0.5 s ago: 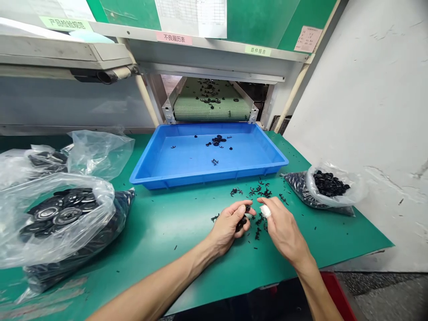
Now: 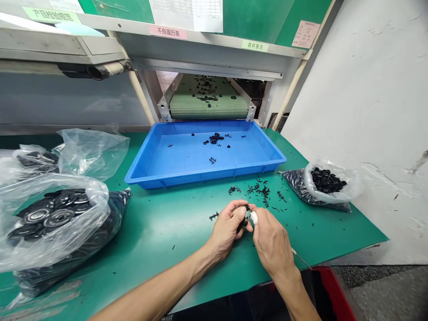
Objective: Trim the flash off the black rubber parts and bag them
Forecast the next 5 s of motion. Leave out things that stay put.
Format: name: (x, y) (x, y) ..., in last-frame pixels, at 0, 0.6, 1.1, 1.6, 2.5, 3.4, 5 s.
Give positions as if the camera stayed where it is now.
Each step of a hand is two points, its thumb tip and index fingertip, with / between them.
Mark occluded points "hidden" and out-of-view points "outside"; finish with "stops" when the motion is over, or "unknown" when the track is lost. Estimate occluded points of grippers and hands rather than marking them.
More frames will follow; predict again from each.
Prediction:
slim metal trimming tool: (294, 252) (250, 207) (270, 206) (277, 218) (295, 252) (250, 206) (289, 219)
handful of small black rubber parts: (243, 220) (242, 217) (219, 202) (236, 218) (240, 217) (238, 218) hidden
left hand: (247, 206)/(248, 205) (247, 207)/(248, 206) (217, 185)/(222, 190) (242, 198)/(248, 200) (245, 203)/(249, 203) (242, 202)/(246, 202) (286, 171)/(289, 170)
right hand: (256, 216)/(250, 215) (259, 215)/(253, 224) (239, 188)/(232, 185) (252, 206)/(245, 204) (261, 222)/(251, 219) (260, 215)/(247, 200) (296, 212)/(289, 209)

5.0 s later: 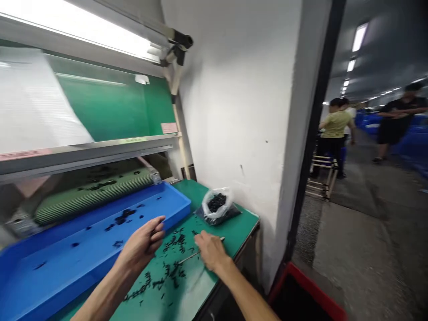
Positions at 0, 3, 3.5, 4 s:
slim metal trimming tool: (197, 253) (233, 221) hidden hidden
right hand: (199, 244)/(195, 245) (231, 212)/(228, 210) (228, 214)/(231, 207) (223, 228)/(219, 220)

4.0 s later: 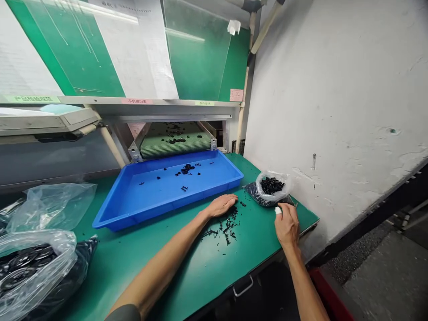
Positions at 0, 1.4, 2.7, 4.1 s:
pile of black rubber trimmings: (226, 225) (212, 233) (255, 239) (298, 276)
left hand: (236, 200)/(239, 201) (219, 220)/(217, 216) (257, 224)/(259, 225) (312, 266)/(311, 269)
right hand: (280, 211)/(276, 202) (218, 220)/(216, 220) (292, 260)/(283, 246) unknown

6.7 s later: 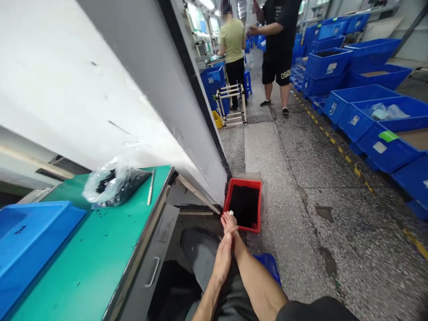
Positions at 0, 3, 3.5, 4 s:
left hand: (230, 234)/(239, 228) outside outside outside

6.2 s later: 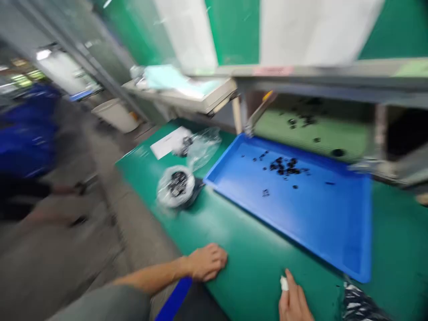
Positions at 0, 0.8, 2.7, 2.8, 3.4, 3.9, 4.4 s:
slim metal trimming tool: hidden (268, 277) hidden hidden (265, 252) (265, 252) hidden
bunch of black rubber discs: hidden hidden (280, 170) (276, 171) (264, 187) (261, 181) (256, 182)
right hand: (286, 290)/(287, 267) (280, 294)/(279, 271) (283, 170)/(278, 165) (281, 171)/(278, 167) (265, 189)/(265, 187) (299, 182)/(294, 181) (306, 169)/(308, 167)

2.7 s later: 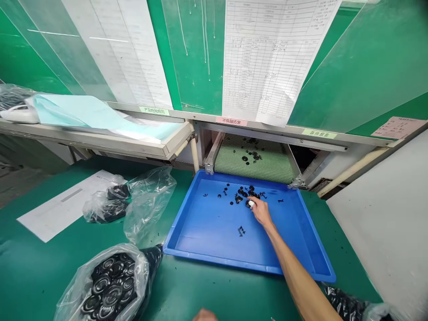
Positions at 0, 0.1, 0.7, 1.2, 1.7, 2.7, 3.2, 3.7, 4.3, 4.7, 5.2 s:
bunch of black rubber discs: (249, 204) (247, 208) (246, 231) (241, 226) (237, 228) (241, 217) (242, 224) (242, 219) stops
right hand: (252, 204)/(246, 199) (252, 206)/(247, 202) (249, 234)/(246, 230) (268, 211)/(263, 211) (266, 196)/(266, 193) (256, 199)/(251, 195) (246, 225)/(239, 220) (250, 211)/(244, 210) (255, 205)/(250, 200) (247, 217)/(247, 218) (258, 197)/(253, 193)

